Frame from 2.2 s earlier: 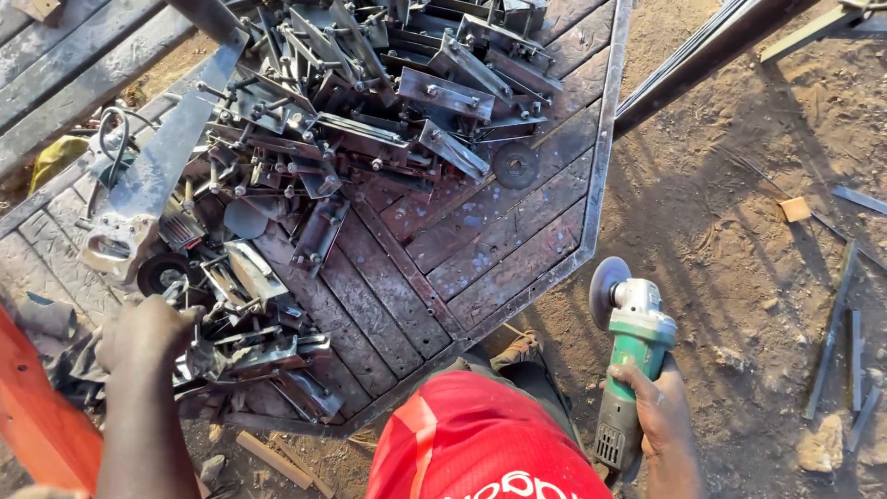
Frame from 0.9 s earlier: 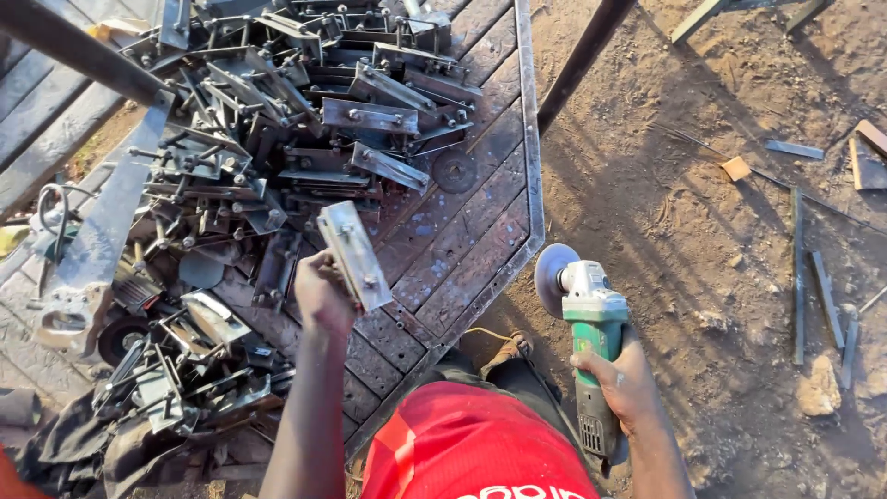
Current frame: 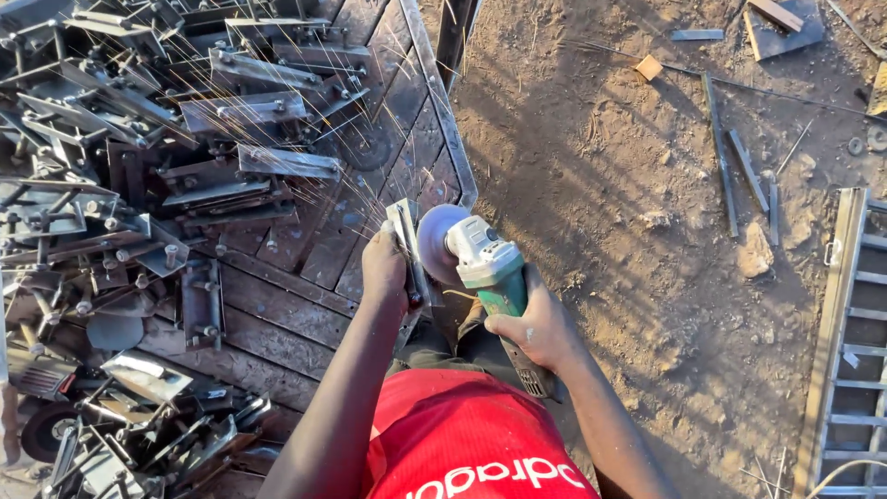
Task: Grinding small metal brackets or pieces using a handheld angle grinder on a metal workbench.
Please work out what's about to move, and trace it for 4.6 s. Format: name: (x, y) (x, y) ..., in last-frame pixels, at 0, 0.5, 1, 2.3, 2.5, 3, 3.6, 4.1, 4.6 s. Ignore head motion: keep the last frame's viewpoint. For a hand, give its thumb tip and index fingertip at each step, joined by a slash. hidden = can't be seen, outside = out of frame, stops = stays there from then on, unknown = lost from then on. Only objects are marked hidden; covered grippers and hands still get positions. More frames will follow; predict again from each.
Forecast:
green angle grinder: (498, 284) (488, 284) (498, 284) (526, 293) (525, 292) (530, 288) (527, 298) stops
steel bracket with bolts: (407, 252) (396, 259) (410, 260) (419, 247) (421, 246) (426, 246) (354, 258) (359, 272) (358, 288)
left hand: (389, 224)/(400, 240) (372, 229)/(390, 241) (391, 224)/(407, 246) (402, 211)/(416, 214) (404, 215)/(418, 215) (410, 210)/(428, 214) (356, 254)/(365, 265) (364, 272)/(357, 245) (387, 288)/(357, 294)
right hand: (481, 322)/(507, 277) (480, 320)/(501, 270) (486, 317)/(505, 266) (509, 328)/(519, 267) (510, 325)/(520, 265) (513, 317)/(520, 262) (515, 328)/(529, 285) (514, 327)/(530, 284) (518, 327)/(537, 286)

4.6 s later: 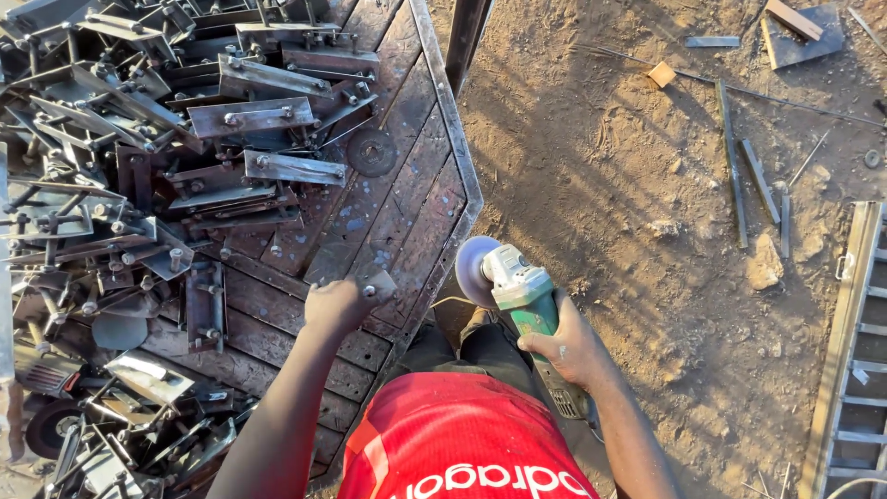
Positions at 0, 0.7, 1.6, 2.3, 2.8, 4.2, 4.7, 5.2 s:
green angle grinder: (529, 308) (498, 276) (504, 283) (499, 313) (500, 305) (516, 303) (515, 315) (523, 325)
steel bracket with bolts: (358, 292) (422, 285) (422, 277) (399, 237) (387, 221) (354, 258) (360, 272) (380, 283)
left hand: (386, 294)/(357, 298) (409, 251)/(425, 262) (385, 244)/(432, 253) (358, 224)/(400, 229) (349, 198)/(393, 204) (347, 251)/(355, 262) (361, 285)/(355, 243) (394, 305)/(368, 290)
right hand: (516, 340)/(537, 297) (489, 313)/(526, 265) (490, 320)/(535, 272) (497, 354)/(520, 298) (502, 349)/(522, 301) (503, 342)/(534, 295) (504, 356)/(529, 307) (509, 364)/(539, 322)

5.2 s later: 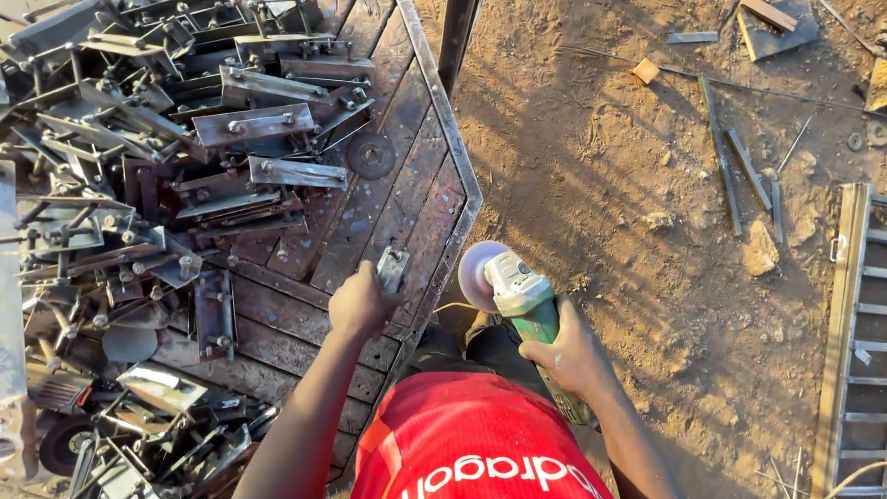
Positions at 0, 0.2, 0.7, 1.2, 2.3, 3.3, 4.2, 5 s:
green angle grinder: (529, 310) (524, 306) (526, 292) (525, 286) (520, 304) (557, 281) (540, 298) (520, 297)
steel bracket with bolts: (385, 281) (398, 292) (417, 297) (428, 309) (422, 278) (438, 303) (438, 299) (402, 287)
left hand: (401, 303)/(374, 289) (376, 247)/(398, 283) (394, 259)/(409, 292) (417, 262)/(424, 302) (410, 232)/(424, 252) (456, 317)/(446, 293) (437, 308)/(443, 293) (385, 270)/(400, 271)
right hand: (519, 349)/(544, 308) (513, 349)/(539, 308) (512, 331)/(543, 288) (512, 325)/(543, 286) (515, 346)/(536, 294) (546, 317)/(574, 276) (528, 334)/(559, 293) (507, 331)/(539, 295)

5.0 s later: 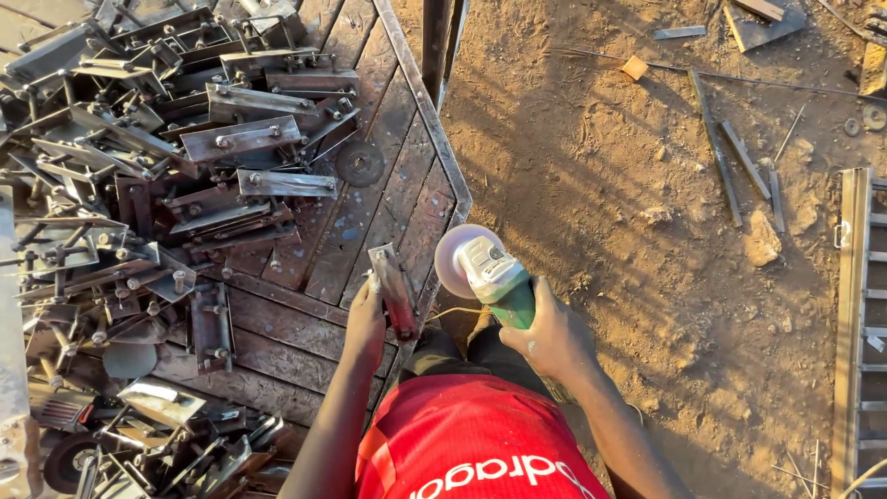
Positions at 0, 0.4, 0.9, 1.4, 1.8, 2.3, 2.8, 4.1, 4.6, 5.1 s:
green angle grinder: (507, 294) (491, 274) (500, 271) (502, 274) (505, 282) (523, 283) (514, 268) (499, 298) (507, 285) (489, 283)
steel bracket with bolts: (394, 291) (425, 288) (431, 289) (380, 290) (382, 288) (398, 285) (423, 278) (372, 213) (387, 247) (394, 257)
left hand: (375, 275)/(391, 275) (390, 266)/(428, 260) (416, 265)/(436, 268) (376, 296)/(374, 306) (387, 294)/(381, 270) (394, 255)/(395, 284) (394, 247)/(412, 264) (325, 189)/(363, 198) (367, 223)/(384, 240) (387, 225)/(402, 242)
right hand: (495, 328)/(526, 291) (487, 309)/(512, 265) (489, 297)/(523, 264) (488, 307)/(524, 270) (492, 316)/(525, 277) (500, 315)/(541, 277) (493, 300)/(530, 262) (496, 341)/(516, 285) (494, 321)/(514, 269) (478, 325)/(498, 270)

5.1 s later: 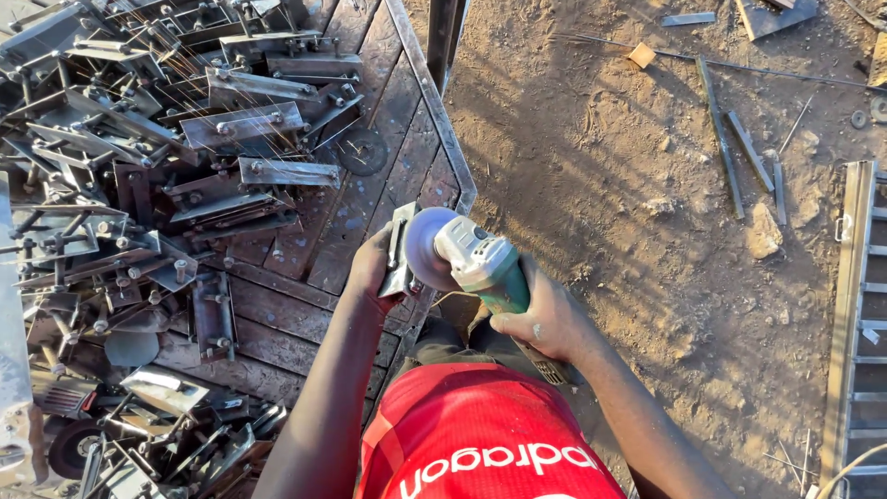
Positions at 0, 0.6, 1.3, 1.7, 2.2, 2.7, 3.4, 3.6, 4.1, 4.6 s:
green angle grinder: (498, 280) (496, 279) (510, 278) (523, 278) (529, 275) (525, 274) (534, 278) (536, 277) (532, 272) (544, 270)
steel bracket with bolts: (401, 252) (402, 259) (405, 261) (421, 250) (422, 250) (420, 259) (416, 248) (425, 255) (419, 273) (423, 297)
left hand: (394, 220)/(410, 237) (399, 224)/(412, 240) (397, 229)/(412, 244) (410, 217)/(424, 218) (414, 217)/(428, 216) (416, 226)/(430, 224) (403, 217)/(419, 241) (413, 222)/(428, 239) (416, 234)/(431, 247) (437, 256)/(440, 279)
right hand: (487, 322)/(506, 267) (491, 322)/(507, 266) (501, 316)/(518, 263) (512, 313)/(512, 260) (516, 319)/(513, 268) (518, 308)/(513, 259) (525, 309)/(521, 268) (525, 307)/(519, 271) (527, 298)/(525, 263) (531, 308)/(552, 256)

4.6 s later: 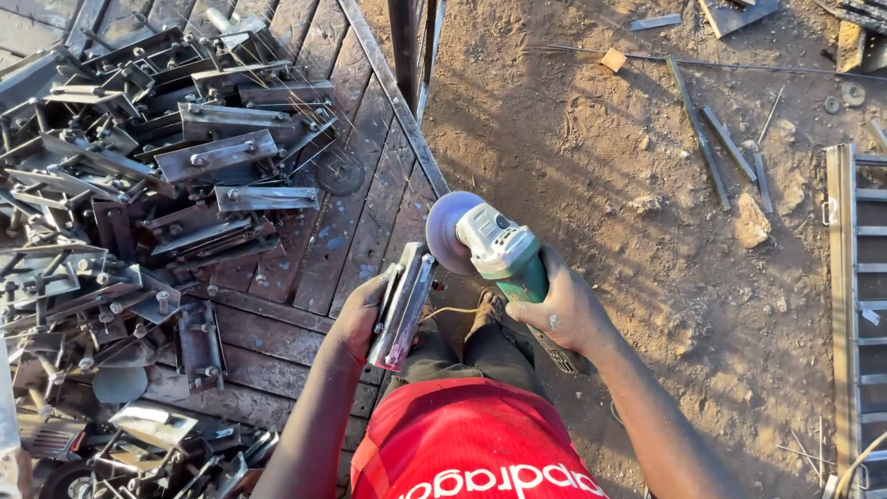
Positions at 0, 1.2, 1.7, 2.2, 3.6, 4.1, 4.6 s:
green angle grinder: (516, 270) (608, 260) (594, 247) (624, 268) (337, 325) (324, 336) (302, 345)
steel bracket with bolts: (402, 306) (182, 431) (140, 421) stops
left hand: (407, 264)/(412, 287) (147, 444)/(157, 440) (559, 358)/(529, 298) (631, 368)/(604, 348) (389, 363)/(369, 371) (383, 344)/(364, 369) (353, 330)/(340, 376)
right hand: (505, 308)/(524, 256) (592, 277)/(605, 250) (599, 246)/(577, 239) (616, 257)/(585, 255) (420, 270)/(417, 254) (428, 199)/(427, 185) (428, 196)/(425, 185)

